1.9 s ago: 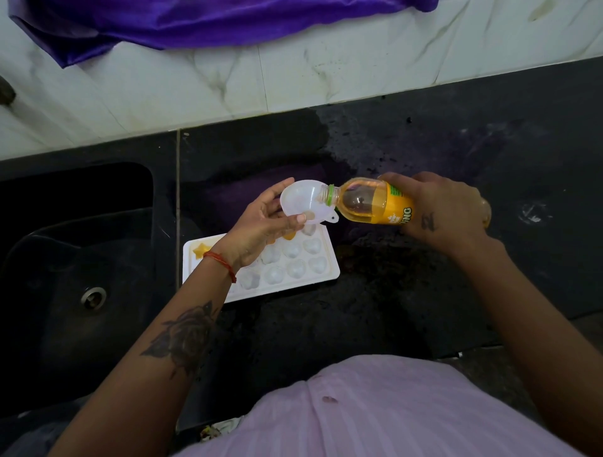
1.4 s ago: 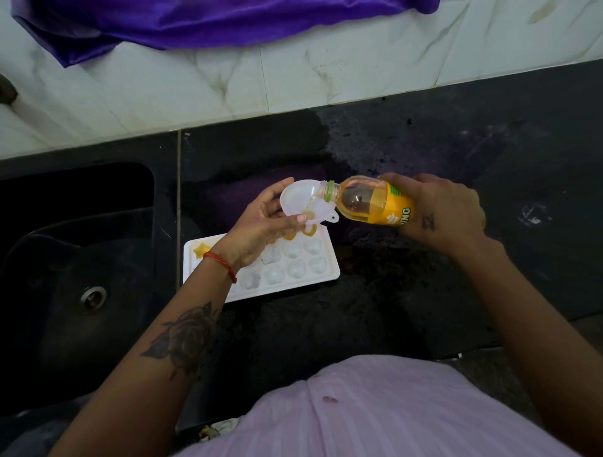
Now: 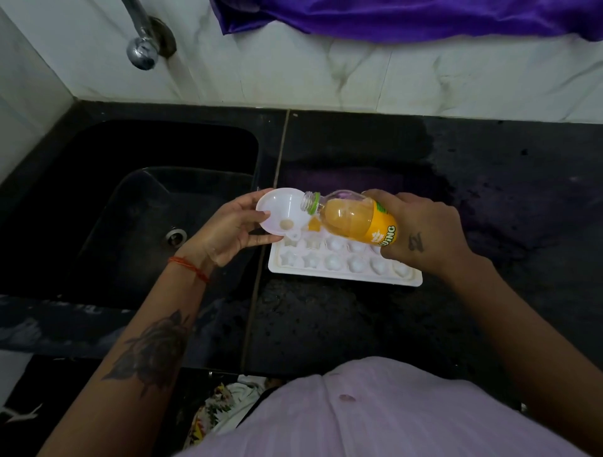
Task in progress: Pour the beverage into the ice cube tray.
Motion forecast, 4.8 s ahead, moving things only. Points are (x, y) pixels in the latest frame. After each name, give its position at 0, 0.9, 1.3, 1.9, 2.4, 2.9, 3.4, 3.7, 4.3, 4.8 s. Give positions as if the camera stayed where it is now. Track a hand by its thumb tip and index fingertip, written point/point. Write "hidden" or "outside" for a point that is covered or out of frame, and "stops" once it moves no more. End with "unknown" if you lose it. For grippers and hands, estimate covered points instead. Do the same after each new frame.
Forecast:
clear plastic juice bottle with yellow label: (380, 223) (377, 223) (379, 221) (383, 222) (406, 230) (409, 227) (406, 232) (421, 237) (433, 239) (436, 238)
small white plastic funnel: (284, 212) (285, 217) (287, 218) (288, 211) (305, 217) (309, 218) (308, 214) (320, 211) (335, 218) (336, 219)
left hand: (272, 216)/(282, 195) (269, 211)/(283, 198) (269, 211)/(283, 199) (269, 206)/(284, 194) (289, 209)/(305, 199) (294, 209)/(309, 200) (294, 201)/(305, 198) (306, 194)/(319, 190) (326, 198)/(332, 197) (328, 198)/(335, 198)
right hand: (375, 244)/(366, 188) (377, 235)/(360, 183) (381, 232)/(360, 182) (376, 242)/(366, 184) (403, 245)/(389, 191) (406, 239)/(390, 187) (401, 258)/(387, 197) (414, 261)/(405, 201) (426, 252)/(416, 198) (422, 249)/(417, 197)

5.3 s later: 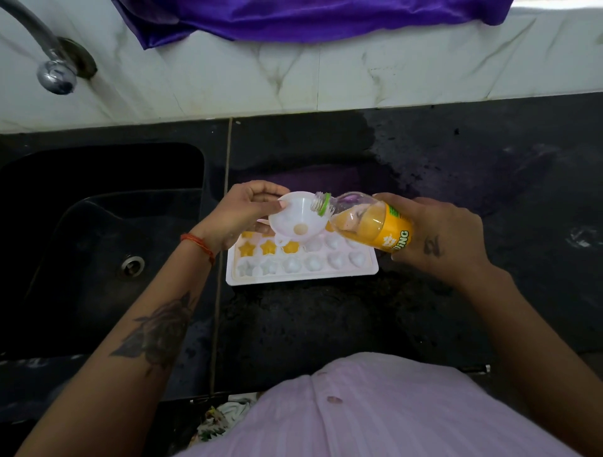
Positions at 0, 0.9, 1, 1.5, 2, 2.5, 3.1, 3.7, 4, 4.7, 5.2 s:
clear plastic juice bottle with yellow label: (396, 229) (408, 233) (408, 232) (414, 231) (430, 235) (432, 234) (442, 235) (459, 236) (459, 236) (387, 222) (336, 237)
small white plastic funnel: (298, 216) (311, 223) (311, 223) (315, 215) (332, 217) (333, 218) (346, 214) (356, 217) (356, 216) (279, 215) (236, 246)
left hand: (285, 204)/(290, 194) (300, 209)/(306, 203) (300, 209)/(305, 202) (303, 201)/(309, 194) (321, 201)/(328, 197) (322, 203)/(328, 198) (334, 199)/(340, 194) (344, 202)/(352, 198) (344, 201)/(352, 197) (264, 200)/(269, 195) (220, 232)/(226, 226)
right hand: (380, 251)/(376, 193) (405, 246)/(391, 192) (406, 245)/(390, 191) (401, 251)/(395, 194) (418, 249)/(414, 192) (422, 246)/(415, 189) (428, 258)/(429, 197) (450, 250)/(445, 194) (443, 251)/(443, 193) (375, 249)/(364, 184) (333, 256)/(308, 202)

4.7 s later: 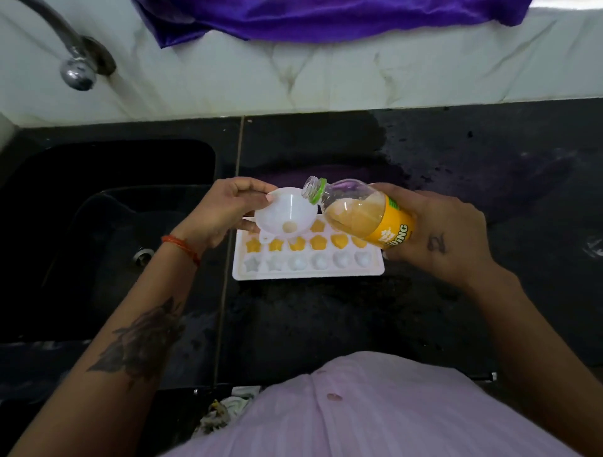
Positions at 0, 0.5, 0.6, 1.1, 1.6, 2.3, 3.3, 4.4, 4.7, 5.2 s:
clear plastic juice bottle with yellow label: (392, 222) (341, 236) (339, 237) (340, 236) (341, 235) (369, 243) (373, 243) (394, 245) (403, 249) (422, 255)
small white plastic funnel: (285, 213) (242, 242) (242, 242) (245, 244) (244, 239) (267, 241) (271, 232) (291, 235) (302, 233) (318, 240)
left hand: (271, 198)/(276, 192) (227, 227)/(233, 221) (228, 228)/(234, 223) (232, 229)/(237, 222) (231, 224)/(236, 218) (256, 225)/(261, 220) (260, 216)/(266, 210) (282, 220)/(288, 214) (292, 217)/(299, 212) (309, 223)/(316, 217)
right hand: (380, 249)/(371, 184) (337, 255)/(314, 200) (339, 256)/(314, 201) (344, 251)/(315, 200) (336, 257)/(318, 198) (368, 259)/(345, 203) (365, 263)/(350, 206) (383, 262)/(371, 205) (390, 271)/(384, 211) (414, 268)/(401, 210)

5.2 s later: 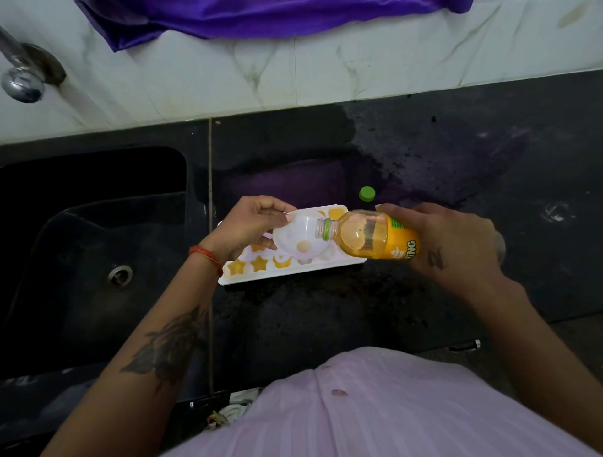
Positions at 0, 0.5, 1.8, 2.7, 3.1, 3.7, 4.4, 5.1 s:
clear plastic juice bottle with yellow label: (402, 237) (401, 235) (429, 236) (457, 241) (459, 241) (451, 230) (354, 108) (331, 136)
small white plastic funnel: (301, 235) (301, 233) (326, 231) (352, 226) (354, 226) (353, 216) (252, 151) (268, 172)
left hand: (290, 219)/(297, 212) (290, 217)/(297, 212) (315, 214)/(324, 209) (338, 209)/(347, 203) (340, 209)/(347, 203) (337, 201)/(344, 197) (236, 160)/(230, 149) (252, 180)/(232, 159)
right hand: (396, 251)/(379, 196) (395, 250)/(378, 196) (419, 249)/(403, 193) (438, 255)/(433, 199) (446, 254)/(435, 197) (428, 261)/(424, 191) (327, 152)/(356, 99) (321, 181)/(338, 134)

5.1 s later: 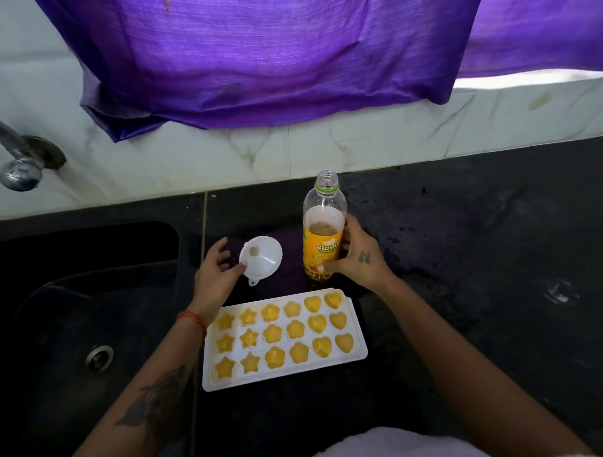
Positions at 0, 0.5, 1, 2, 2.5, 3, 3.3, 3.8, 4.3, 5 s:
green bottle cap: (363, 276) (362, 276) (328, 166) (323, 176) (324, 184) (327, 182) (330, 178) (333, 180) (328, 179) (325, 175)
left hand: (245, 262)/(226, 240) (353, 222)/(309, 167) (351, 220)/(323, 180) (348, 220)/(317, 182) (348, 233)/(318, 190) (345, 233)/(315, 190) (349, 231)/(317, 185) (349, 236)/(319, 193) (343, 233)/(317, 195) (256, 223)/(250, 218)
right hand: (316, 267)/(331, 218) (360, 286)/(350, 269) (326, 174)/(308, 156) (314, 185)/(317, 168) (320, 189)/(313, 171) (320, 185)/(318, 167) (313, 183)/(341, 176) (319, 185)/(325, 165) (318, 173)/(330, 162) (309, 258)/(330, 230)

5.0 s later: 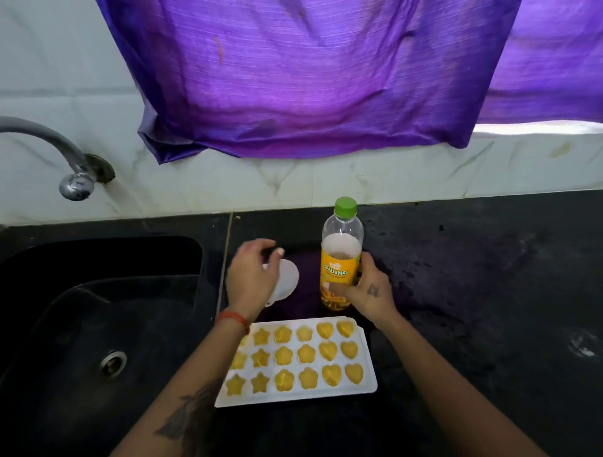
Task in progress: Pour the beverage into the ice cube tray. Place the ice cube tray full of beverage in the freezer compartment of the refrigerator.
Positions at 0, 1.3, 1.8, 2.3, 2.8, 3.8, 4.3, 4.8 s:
clear plastic juice bottle with yellow label: (341, 258) (322, 187) (322, 187) (322, 187) (322, 187) hidden hidden hidden
small white plastic funnel: (282, 279) (274, 248) (275, 220) (272, 221) (274, 232) hidden hidden hidden
green bottle cap: (346, 207) (325, 143) (325, 143) (325, 143) (325, 143) hidden hidden hidden
left hand: (278, 247)/(273, 241) (272, 238)/(268, 239) (270, 212)/(267, 207) (268, 224)/(257, 211) (185, 330)/(164, 311) unknown
right hand: (324, 284)/(347, 259) (330, 267)/(329, 253) (343, 326)/(333, 315) (345, 325)/(333, 316) (325, 315)/(317, 297) unknown

